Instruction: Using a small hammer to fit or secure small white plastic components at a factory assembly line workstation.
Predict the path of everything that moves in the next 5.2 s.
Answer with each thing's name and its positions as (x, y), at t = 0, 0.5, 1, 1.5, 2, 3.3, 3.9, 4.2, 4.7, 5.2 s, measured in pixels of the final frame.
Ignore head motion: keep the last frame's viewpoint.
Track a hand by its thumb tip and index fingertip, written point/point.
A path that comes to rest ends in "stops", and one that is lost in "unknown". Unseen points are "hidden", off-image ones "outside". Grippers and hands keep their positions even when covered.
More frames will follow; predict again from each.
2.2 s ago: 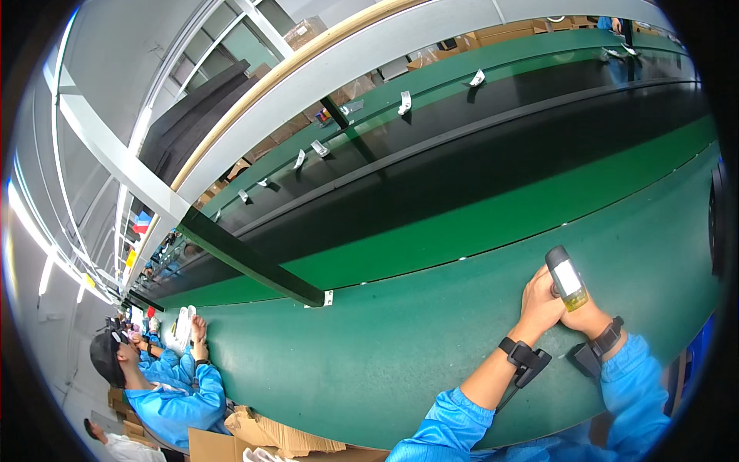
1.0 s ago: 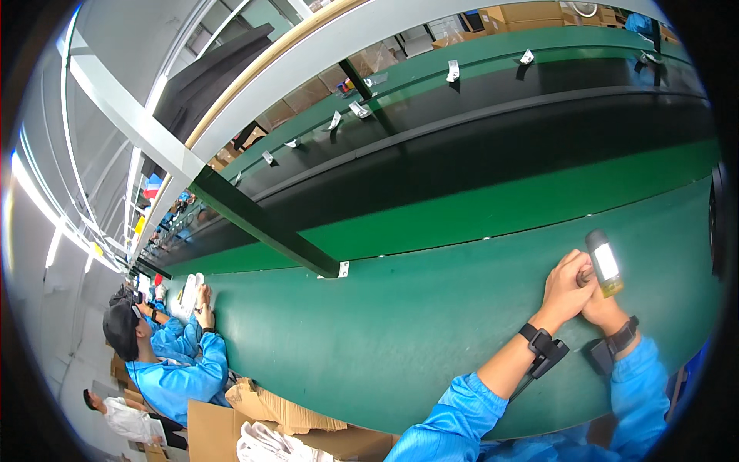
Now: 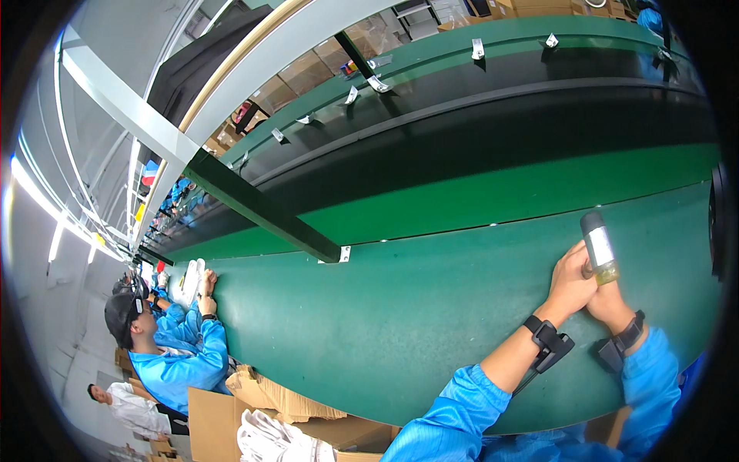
small mallet with black grip and yellow-black head: (597, 253) (538, 251) (539, 243) (533, 246) (537, 245) (566, 216) (562, 216) (562, 218) (559, 217) (570, 214)
left hand: (608, 257)/(600, 255) (599, 252)/(593, 258) (597, 250)/(592, 259) (598, 250)/(594, 253) (598, 251)/(594, 255) (592, 249)/(587, 245) (586, 247)/(582, 244) (589, 245)/(585, 247) (590, 246)/(583, 246) (584, 243)/(578, 238)
right hand: (577, 278)/(580, 254) (577, 277)/(573, 267) (577, 278)/(573, 267) (579, 271)/(579, 256) (578, 273)/(578, 259) (581, 272)/(578, 240) (579, 272)/(574, 241) (599, 258)/(575, 242) (613, 249)/(575, 243) (594, 261)/(566, 259)

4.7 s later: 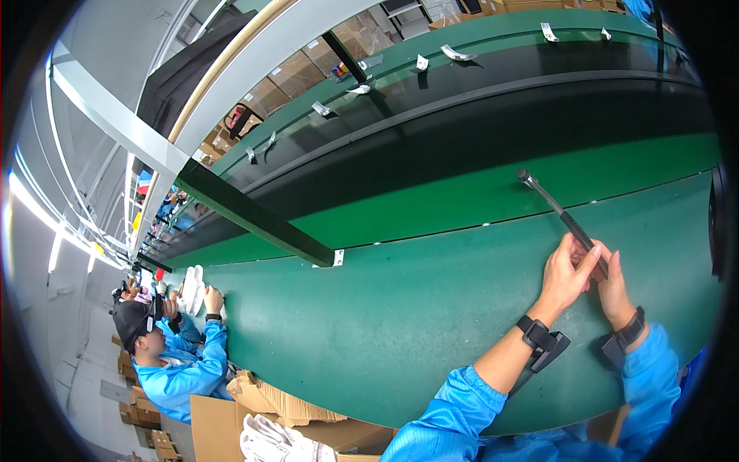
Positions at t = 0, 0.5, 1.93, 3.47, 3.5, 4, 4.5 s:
small mallet with black grip and yellow-black head: (565, 216) (575, 212) (588, 217) (568, 215) stops
left hand: (596, 245)/(589, 244) (590, 242)/(583, 236) (581, 244)/(591, 230) (574, 247)/(583, 244) (574, 247)/(584, 244) (567, 248)/(579, 243) (568, 247)/(580, 243)
right hand: (620, 247)/(581, 241) (601, 261)/(572, 258) (588, 269)/(572, 264) (573, 271)/(559, 264) stops

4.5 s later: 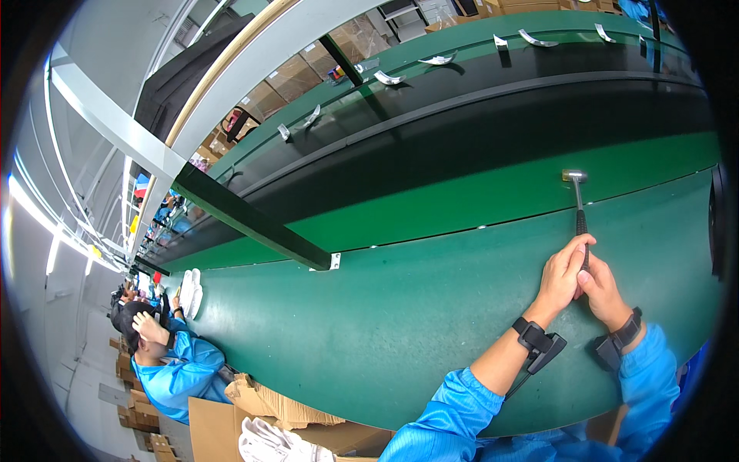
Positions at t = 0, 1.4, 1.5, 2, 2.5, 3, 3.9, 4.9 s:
left hand: (580, 246)/(590, 241) (578, 246)/(589, 242) (577, 247)/(588, 243) (578, 245)/(589, 242) (578, 244)/(589, 242) (578, 245)/(589, 242) (582, 242)/(595, 240) (596, 240)/(568, 220)
right hand: (582, 270)/(569, 266) (580, 273)/(567, 264) (578, 274)/(565, 265) (580, 272)/(568, 264) (580, 272)/(569, 264) (580, 272)/(568, 263) (591, 264)/(574, 266) (603, 255)/(581, 262)

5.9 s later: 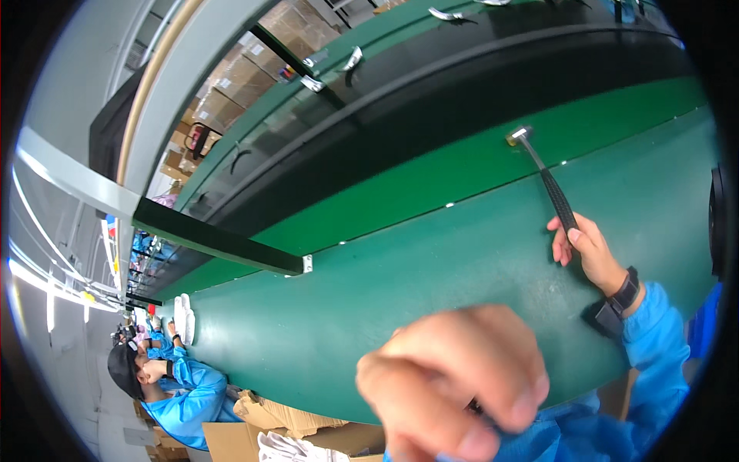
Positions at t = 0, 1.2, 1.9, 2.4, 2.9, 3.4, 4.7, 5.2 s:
small mallet with black grip and yellow-black head: (547, 178) hidden (553, 176) (557, 177) (539, 181) (546, 178) (558, 179) (562, 181)
left hand: outside/(480, 435) (465, 382)/(499, 408) (535, 388)/(553, 369) (561, 226)/(561, 213) (546, 212)/(547, 210) (536, 211)/(553, 213) (528, 211)/(551, 214) unknown

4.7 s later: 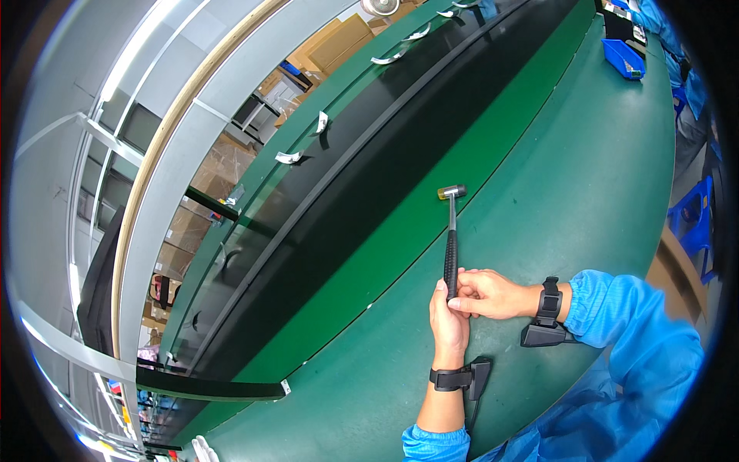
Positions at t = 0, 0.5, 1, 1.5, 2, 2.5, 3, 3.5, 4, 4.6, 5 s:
small mallet with black grip and yellow-black head: (451, 239) (456, 239) (457, 239) (458, 238) (458, 239) (458, 239) (456, 239) (456, 239) (457, 240) (413, 280) (417, 275)
right hand: (452, 305)/(462, 305) (453, 307)/(459, 304) (453, 308)/(457, 303) (454, 308)/(455, 301) (454, 309)/(454, 301) (453, 307)/(460, 301) (453, 308)/(455, 301) (453, 309)/(457, 301) (453, 309)/(457, 301) (457, 284)/(457, 300) (457, 292)/(454, 303)

